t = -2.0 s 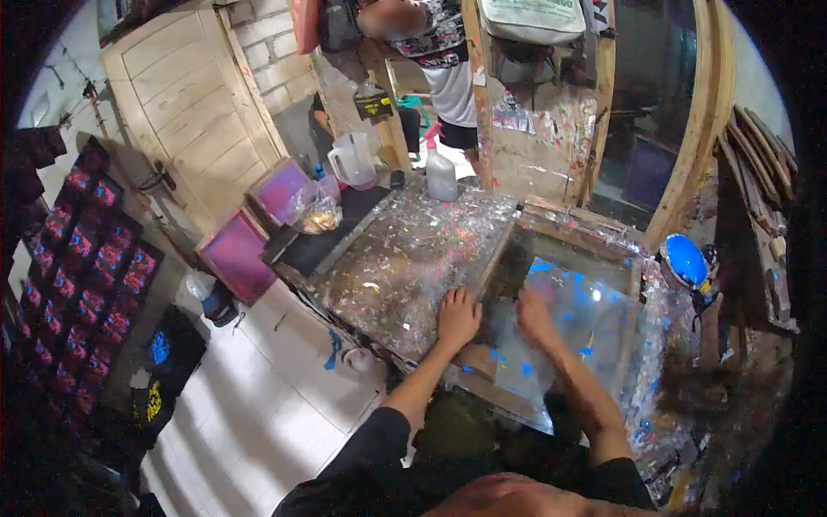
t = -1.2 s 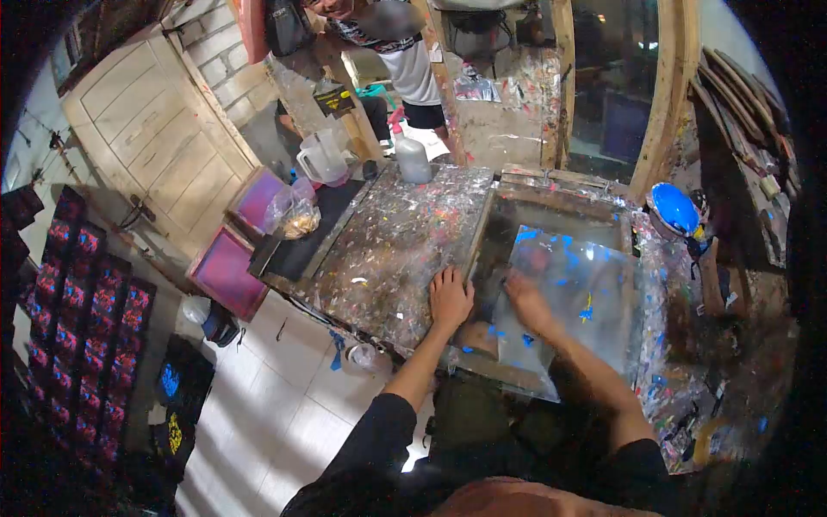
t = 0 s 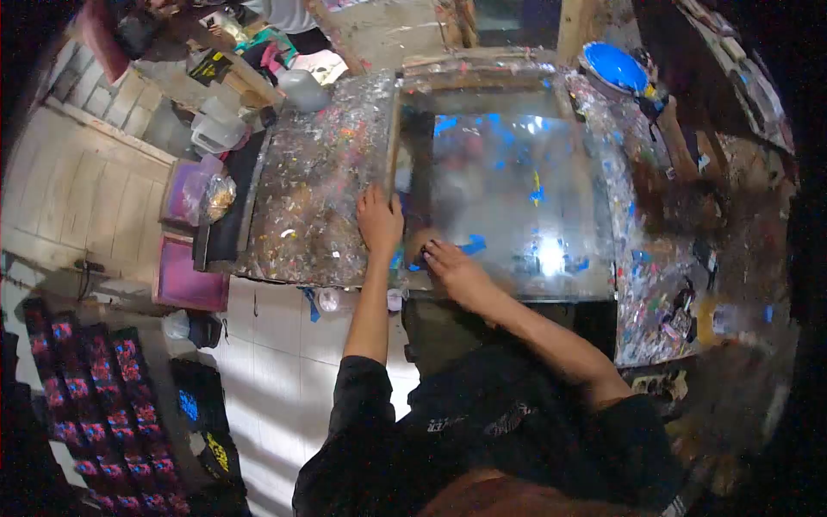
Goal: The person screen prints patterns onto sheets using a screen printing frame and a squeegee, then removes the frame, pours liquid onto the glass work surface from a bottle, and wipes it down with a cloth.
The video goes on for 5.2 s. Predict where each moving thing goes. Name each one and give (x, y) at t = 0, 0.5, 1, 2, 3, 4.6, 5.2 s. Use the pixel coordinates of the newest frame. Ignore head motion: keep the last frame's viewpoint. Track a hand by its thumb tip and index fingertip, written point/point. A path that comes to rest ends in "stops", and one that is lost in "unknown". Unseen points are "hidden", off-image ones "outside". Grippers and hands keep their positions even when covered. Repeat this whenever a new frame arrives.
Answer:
small dark blue cloth: (429, 247) (446, 259) (456, 250) (534, 250) (538, 167) (477, 191) (492, 217)
right hand: (449, 264)/(437, 244) (461, 284)/(450, 269) (474, 272)/(458, 251) (539, 273)/(534, 250) (546, 181)/(537, 169) (492, 200)/(478, 184) (516, 226)/(506, 209)

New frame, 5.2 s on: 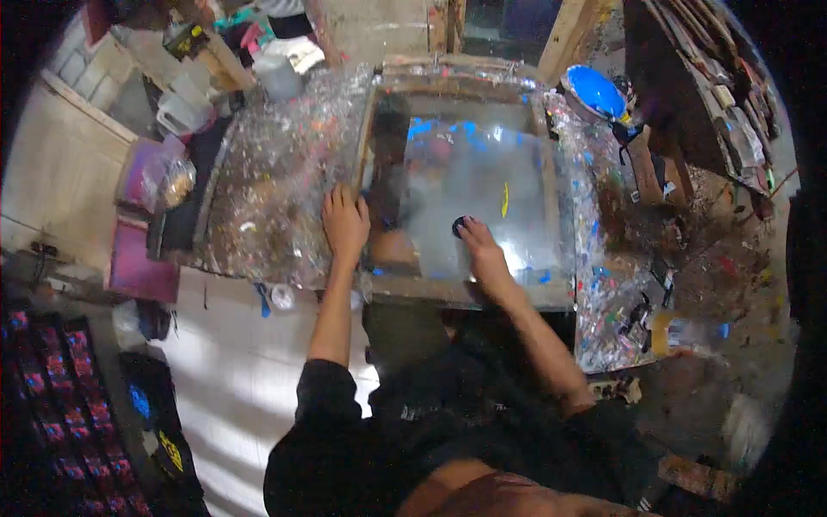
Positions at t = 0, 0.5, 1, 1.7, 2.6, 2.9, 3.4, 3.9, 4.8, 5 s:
small dark blue cloth: (460, 226) (462, 139) (404, 135) (431, 115) (444, 134) (460, 154) (483, 125) (433, 196) (377, 285) (503, 232)
right hand: (483, 236)/(475, 219) (461, 142)/(459, 134) (421, 144)/(410, 126) (424, 139)/(419, 126) (457, 142)/(453, 130) (476, 167)/(465, 149) (483, 141)/(474, 124) (448, 211)/(430, 197) (405, 297)/(389, 282) (512, 246)/(504, 233)

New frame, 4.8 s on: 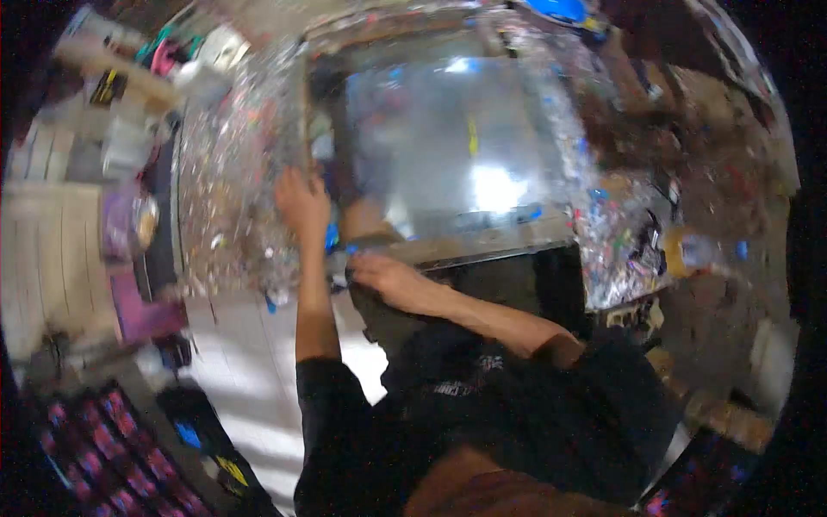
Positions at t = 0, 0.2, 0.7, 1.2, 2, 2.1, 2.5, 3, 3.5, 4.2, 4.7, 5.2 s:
clear plastic sheet: (447, 145) (447, 145) (447, 145) (447, 145) (441, 139) (446, 138) (492, 136) (526, 181) (524, 187) stops
small dark blue cloth: (351, 266) (475, 175) (436, 170) (333, 117) (529, 227) (528, 223) (595, 212) (573, 162) (574, 126) (570, 113) (575, 167) (567, 159)
left hand: (312, 177)/(295, 170) (314, 176)/(296, 168) (313, 178)/(296, 170) (314, 175)/(293, 168) (365, 126)/(343, 130) (361, 123)/(345, 130) (420, 144)/(415, 137) (525, 274)/(536, 257) stops
right hand: (386, 271)/(363, 260) (488, 188)/(476, 175) (463, 181)/(446, 159) (350, 136)/(334, 121) (544, 243)/(538, 220) (543, 236)/(537, 215) (600, 226)/(600, 207) (578, 177)/(574, 162) (579, 156)/(574, 131) (575, 141)/(567, 125) (582, 180)/(573, 161) (572, 176)/(570, 154)

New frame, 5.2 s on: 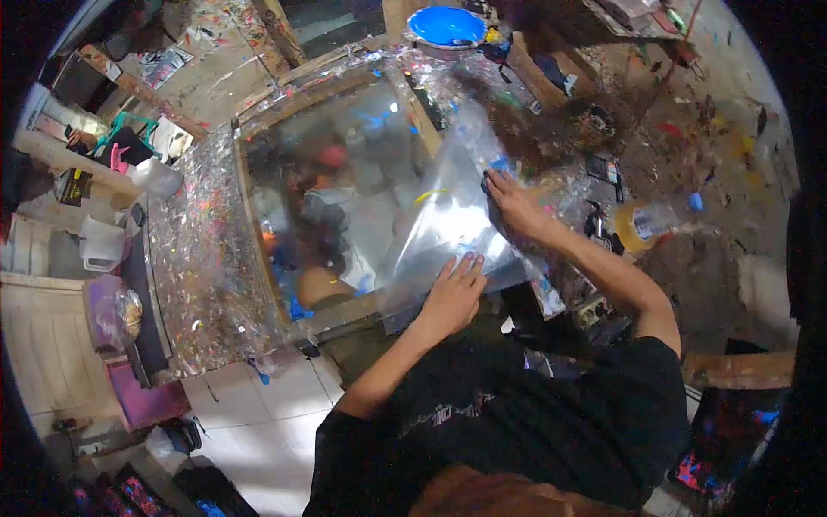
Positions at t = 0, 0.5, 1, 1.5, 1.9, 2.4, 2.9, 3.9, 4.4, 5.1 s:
small dark blue cloth: (490, 180) (495, 162) (495, 158) (500, 130) (488, 170) (492, 163) (489, 144) (482, 158) (480, 141) (459, 98)
right hand: (499, 194)/(491, 174) (501, 183)/(495, 164) (503, 170)/(499, 162) (503, 140)/(494, 131) (491, 178)/(490, 162) (499, 177)/(493, 163) (500, 175)/(498, 166) (491, 179)/(480, 153) (494, 172)/(480, 153) (465, 114)/(449, 101)

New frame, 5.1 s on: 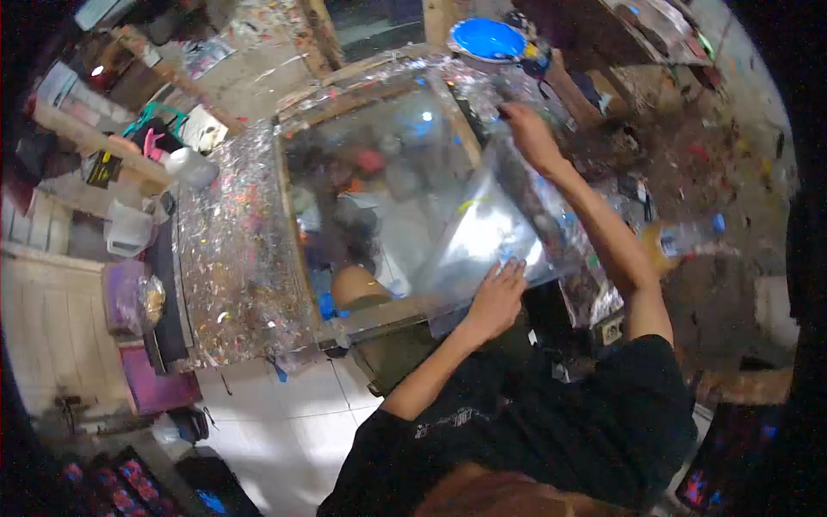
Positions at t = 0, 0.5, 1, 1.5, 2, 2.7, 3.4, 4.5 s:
clear plastic sheet: (491, 235) (495, 232) (494, 220) (456, 208) (418, 205) (478, 158) (511, 187) (501, 184)
small dark blue cloth: (504, 111) (411, 115) (443, 99) (374, 127) (527, 169) (537, 310) (511, 179) (505, 178)
left hand: (515, 301)/(522, 276) (517, 298)/(523, 274) (518, 298)/(524, 273) (424, 230)/(417, 221) (343, 225)/(343, 224) (519, 137)/(510, 145) (544, 263)/(535, 235) (548, 265)/(538, 228)
right hand: (509, 128)/(495, 114) (418, 139)/(408, 127) (437, 127)/(432, 119) (398, 105)/(387, 99) (537, 171)/(536, 178) (550, 302)/(534, 286) (514, 190)/(506, 183) (513, 196)/(510, 188)

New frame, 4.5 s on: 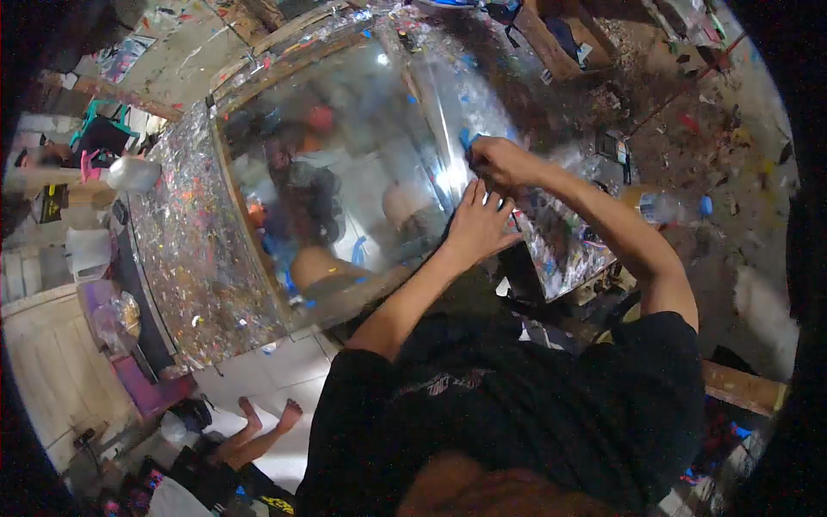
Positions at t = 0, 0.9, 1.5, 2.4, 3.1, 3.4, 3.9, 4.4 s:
clear plastic sheet: (465, 149) (462, 142) (464, 141) (367, 180) (352, 179) (399, 163) (421, 166) (411, 168)
small dark blue cloth: (469, 142) (469, 124) (461, 122) (470, 105) (314, 92) (438, 100) (439, 129) (435, 128)
left hand: (519, 239)/(507, 198) (519, 239)/(508, 199) (521, 238)/(506, 204) (315, 284)/(306, 274) (290, 216)/(282, 219) (360, 196)/(356, 183) (434, 221)/(449, 190) (438, 221)/(448, 190)
right hand: (479, 163)/(476, 153) (478, 156)/(469, 138) (471, 150)/(462, 133) (470, 112)/(469, 100) (302, 128)/(294, 118) (432, 114)/(426, 101) (444, 141)/(444, 138) (434, 142)/(437, 139)

